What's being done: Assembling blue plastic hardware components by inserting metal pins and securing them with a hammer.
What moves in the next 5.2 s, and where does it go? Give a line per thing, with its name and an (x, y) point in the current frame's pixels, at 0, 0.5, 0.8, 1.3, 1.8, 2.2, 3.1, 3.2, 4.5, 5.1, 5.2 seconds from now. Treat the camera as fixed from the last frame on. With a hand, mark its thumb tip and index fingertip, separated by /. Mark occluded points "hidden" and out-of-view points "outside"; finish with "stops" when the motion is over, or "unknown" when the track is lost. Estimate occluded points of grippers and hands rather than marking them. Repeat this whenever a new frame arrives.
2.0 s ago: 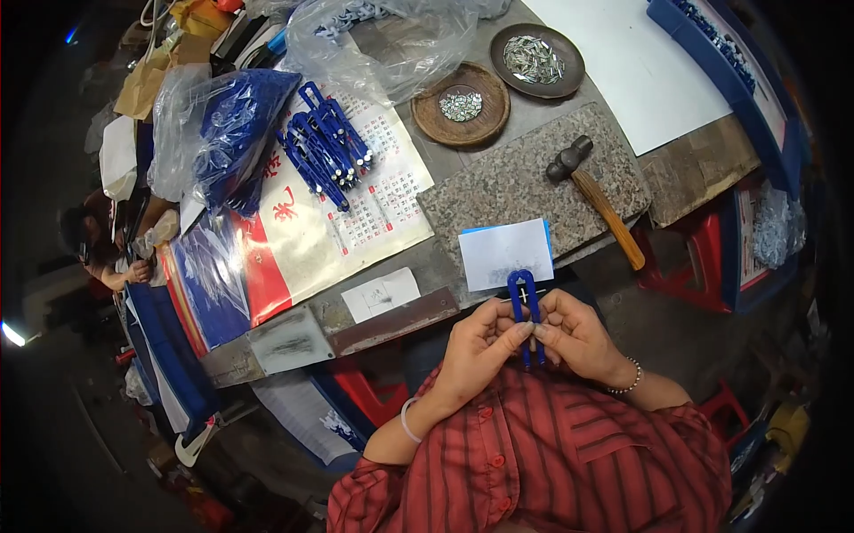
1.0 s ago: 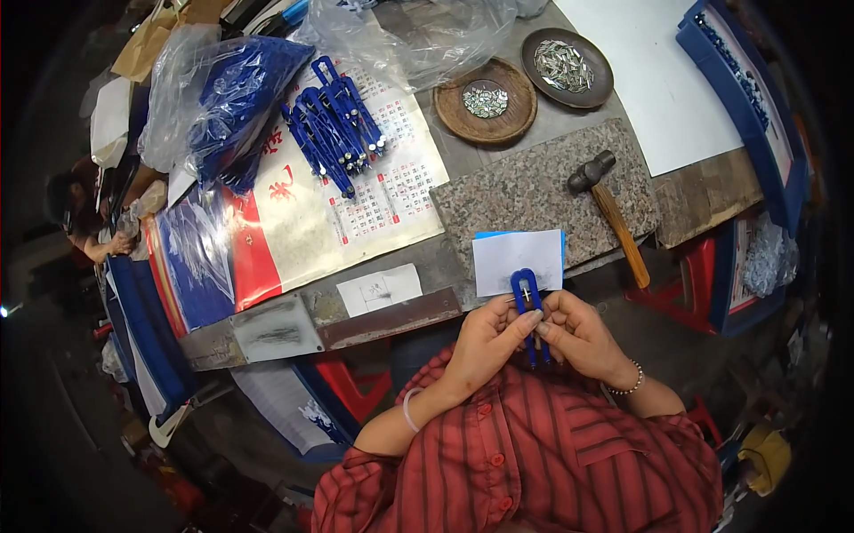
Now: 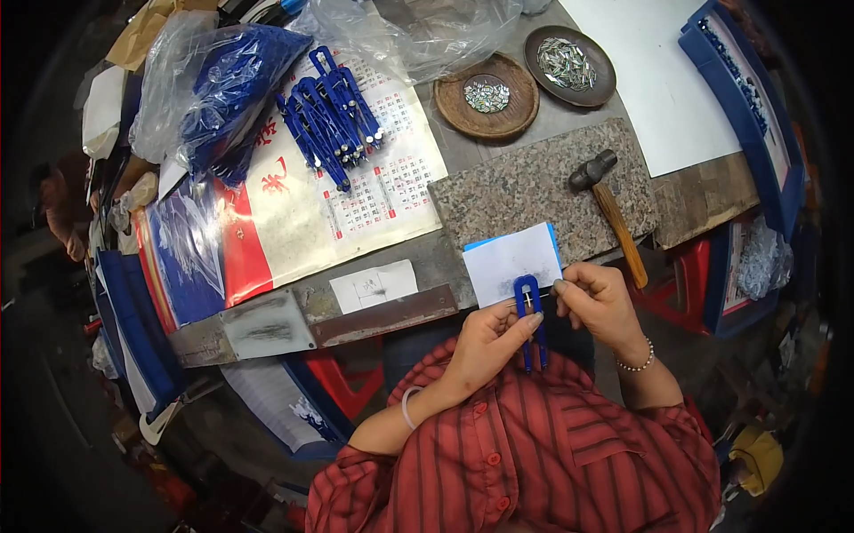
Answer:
blue plastic U-shaped component: (530, 314) (527, 312) (527, 312) (525, 312) (523, 312) (521, 313) (517, 313) (517, 312) (524, 315) (485, 301) (492, 309)
left hand: (535, 322)/(539, 318) (530, 318)/(535, 314) (528, 317)/(532, 315) (529, 310)/(530, 320) (529, 309)/(534, 318) (527, 308)/(533, 318) (523, 310)/(526, 321) (523, 310)/(526, 320) (531, 308)/(526, 327) (489, 283)/(482, 304) (500, 294)/(493, 316)
right hand: (559, 285)/(558, 295) (537, 331)/(544, 339) (540, 330)/(547, 339) (538, 331)/(548, 337) (536, 332)/(548, 340) (532, 332)/(544, 342) (527, 333)/(542, 341) (527, 334)/(542, 341) (496, 83)/(502, 76) (448, 63)/(456, 59) (473, 86)/(471, 79)

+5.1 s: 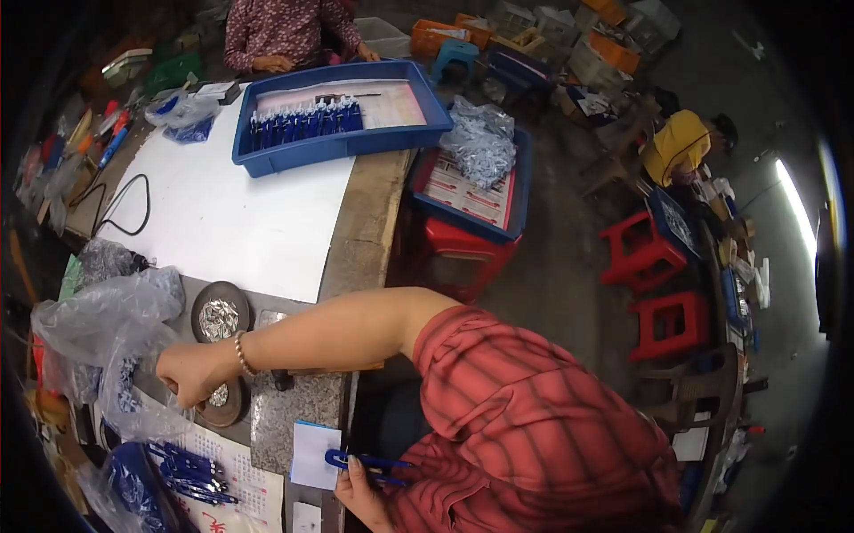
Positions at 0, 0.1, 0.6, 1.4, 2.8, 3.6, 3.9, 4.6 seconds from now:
blue plastic U-shaped component: (360, 465) (365, 466) (350, 474) (337, 482) (347, 474) stops
wooden-handled hammer: (283, 378) (283, 378) (283, 378) (283, 378) (311, 368) (359, 440) (366, 438) (350, 412)
left hand: (347, 457)/(363, 468) (357, 456)/(374, 465) (376, 438)/(390, 437) (384, 437)/(399, 440) (376, 439)/(396, 449) (377, 437)/(393, 442) stops
right hand: (188, 397)/(188, 389) (199, 414)/(196, 407) (314, 432)/(316, 427) (353, 436)/(344, 435) (374, 347)/(337, 336) (414, 418)/(374, 414) (427, 416)/(387, 406) (397, 399)/(356, 393)

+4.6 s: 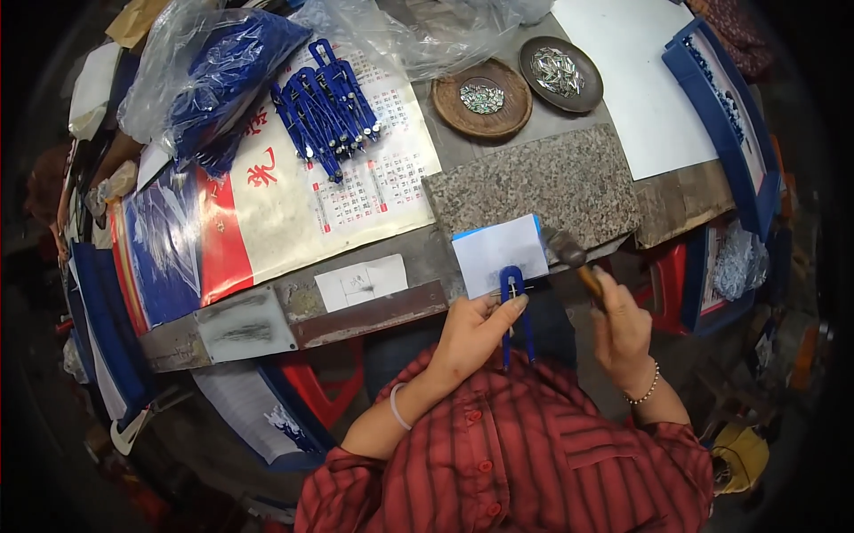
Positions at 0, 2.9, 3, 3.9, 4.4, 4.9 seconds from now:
blue plastic U-shaped component: (514, 309) (256, 229) stops
blue plastic U-shaped component: hidden hidden hidden (261, 117) (188, 195) (302, 278)
wooden-handled hammer: (584, 273) (591, 230) stops
left hand: (518, 305)/(514, 319) (297, 115)/(288, 105) (298, 112)/(295, 103) (279, 122)/(270, 115) (194, 201)/(186, 192) (299, 282)/(288, 265)

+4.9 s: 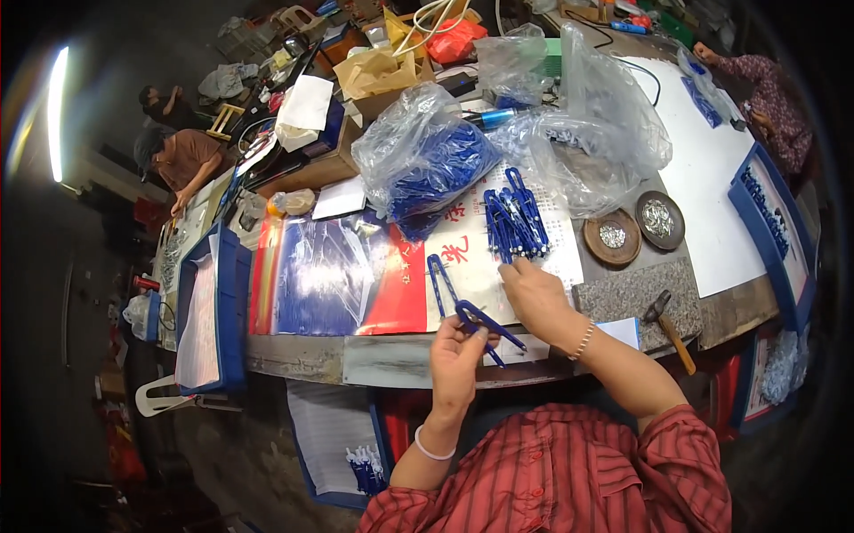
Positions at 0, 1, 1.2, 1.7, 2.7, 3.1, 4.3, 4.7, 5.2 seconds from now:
blue plastic U-shaped component: (483, 328) (609, 382) (613, 384) (607, 380) stops
left hand: (481, 329)/(474, 316) (608, 393)/(609, 375) (611, 392)/(611, 377) (604, 388)/(605, 378) (605, 389)/(606, 382) (602, 385)/(602, 387) (606, 382)/(605, 388) stops
right hand: (515, 289)/(510, 274) (612, 398)/(611, 391) (615, 399)/(614, 393) (611, 395)/(610, 389) (608, 401)/(606, 398) (607, 399)/(609, 397) (610, 402)/(614, 398) (687, 323)/(686, 315) (640, 239)/(639, 233)

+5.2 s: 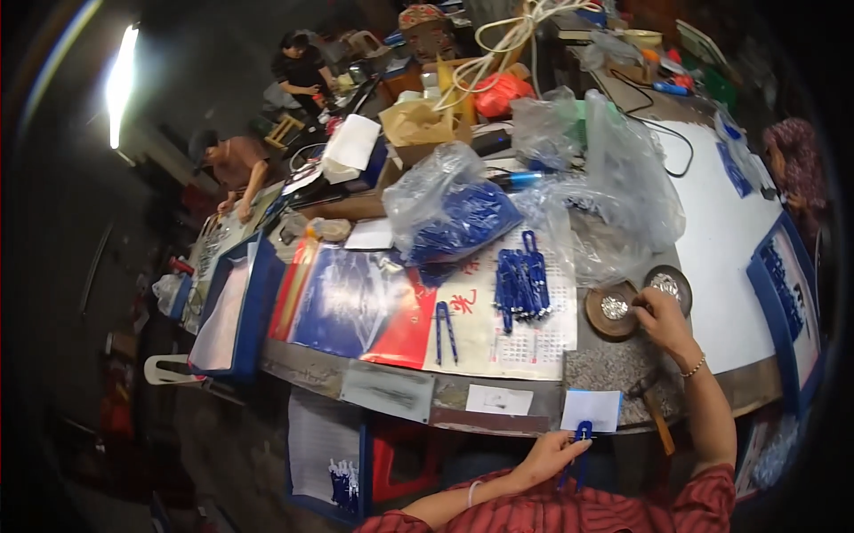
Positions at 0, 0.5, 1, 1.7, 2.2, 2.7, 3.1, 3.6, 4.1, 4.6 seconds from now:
blue plastic U-shaped component: (580, 449) (575, 448) (575, 451) (584, 436) (587, 430) (588, 426) (585, 423) (580, 436) (573, 449) (576, 450)
right hand: (642, 310)/(642, 304) (646, 295)/(647, 287) (620, 297)/(621, 294) (644, 301)/(651, 298) (655, 368)/(659, 364) (638, 377)/(643, 375) (625, 389)/(629, 389) (589, 427)/(592, 432) (618, 421)/(611, 428) (612, 422)/(608, 429)

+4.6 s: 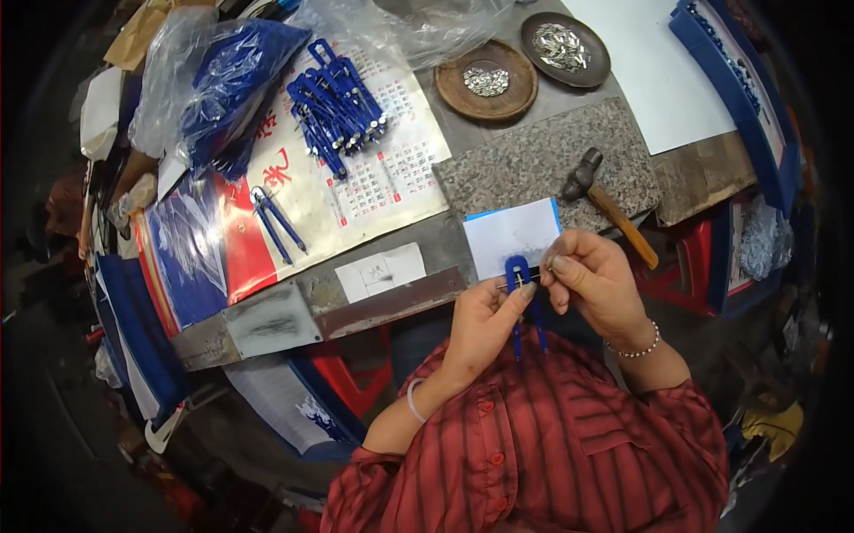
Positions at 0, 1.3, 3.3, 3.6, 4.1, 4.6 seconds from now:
blue plastic U-shaped component: (522, 298) (524, 301) (527, 300) (525, 298) (525, 296) (514, 338)
wooden-handled hammer: (604, 204) (604, 204) (556, 272) (569, 275) (611, 216) (626, 224)
left hand: (528, 289)/(529, 293) (533, 293)/(528, 305) (532, 290)/(527, 300) (531, 288)/(528, 296) (531, 289)/(527, 295) (524, 328)/(521, 322)
right hand: (558, 259)/(556, 268) (529, 269)/(527, 257) (573, 301)/(566, 255) (580, 303)/(576, 255) (627, 250)/(625, 210) (517, 303)/(502, 284)

